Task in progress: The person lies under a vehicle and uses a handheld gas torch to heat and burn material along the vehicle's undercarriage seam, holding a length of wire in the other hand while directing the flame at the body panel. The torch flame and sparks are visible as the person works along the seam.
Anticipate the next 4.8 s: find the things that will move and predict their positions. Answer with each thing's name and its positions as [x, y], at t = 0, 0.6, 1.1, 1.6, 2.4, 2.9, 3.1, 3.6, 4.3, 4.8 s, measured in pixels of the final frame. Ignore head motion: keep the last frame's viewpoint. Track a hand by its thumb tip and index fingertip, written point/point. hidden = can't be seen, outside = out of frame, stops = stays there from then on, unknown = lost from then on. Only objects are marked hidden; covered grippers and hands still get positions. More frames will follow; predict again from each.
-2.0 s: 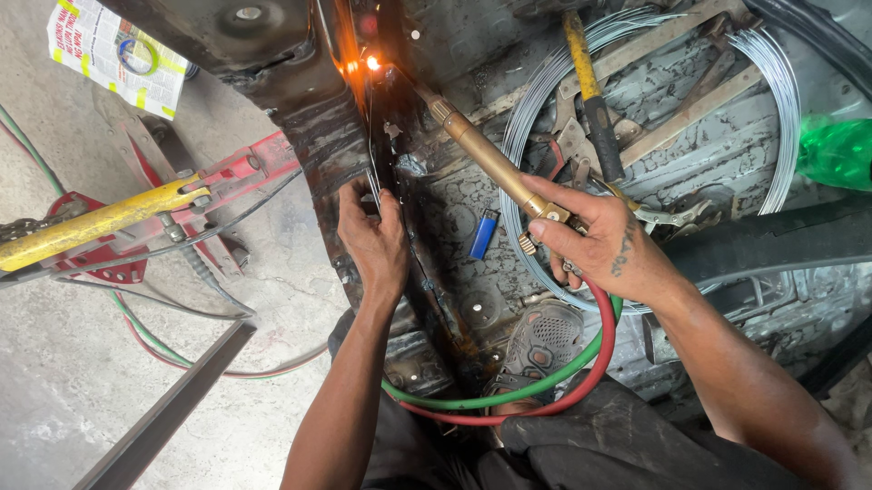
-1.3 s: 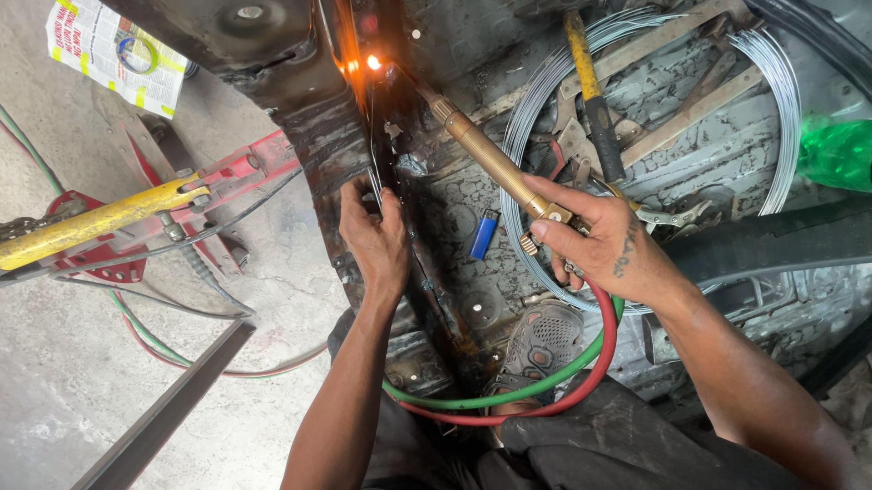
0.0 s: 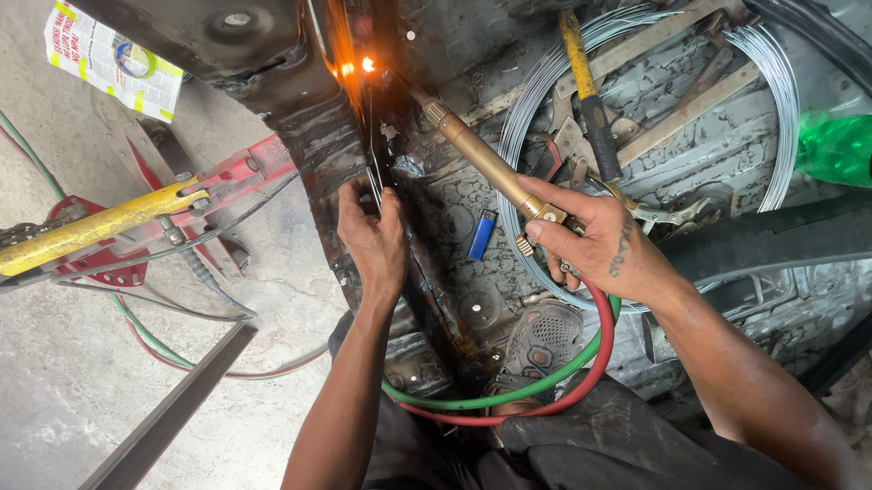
thin metal filler wire: [372, 157] [373, 171] [367, 180] [353, 205] [383, 224] [388, 256] [370, 271] [367, 222] [366, 173] [367, 173]
left hand: [386, 189]/[378, 183] [402, 214]/[346, 175] [373, 229]/[351, 207] [343, 234]/[330, 208] [368, 329]/[373, 300] [396, 351]/[386, 336] [391, 334]/[384, 315] [371, 327]/[368, 306] [377, 268]/[378, 251] [378, 265]/[380, 250]

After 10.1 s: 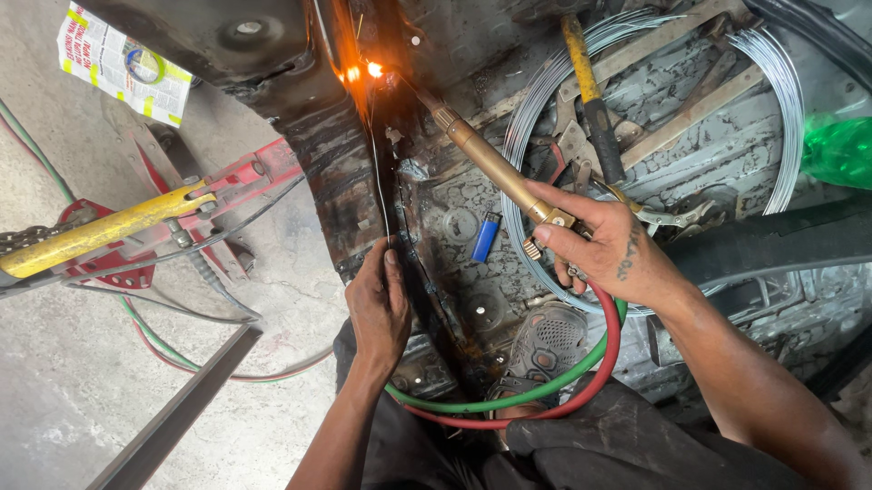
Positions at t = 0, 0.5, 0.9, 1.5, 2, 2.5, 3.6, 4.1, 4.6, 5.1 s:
left hand: [390, 251]/[393, 239] [388, 248]/[391, 236] [390, 247]/[393, 235] [391, 244]/[393, 232] [390, 242]/[393, 231] [391, 238]/[393, 226] stops

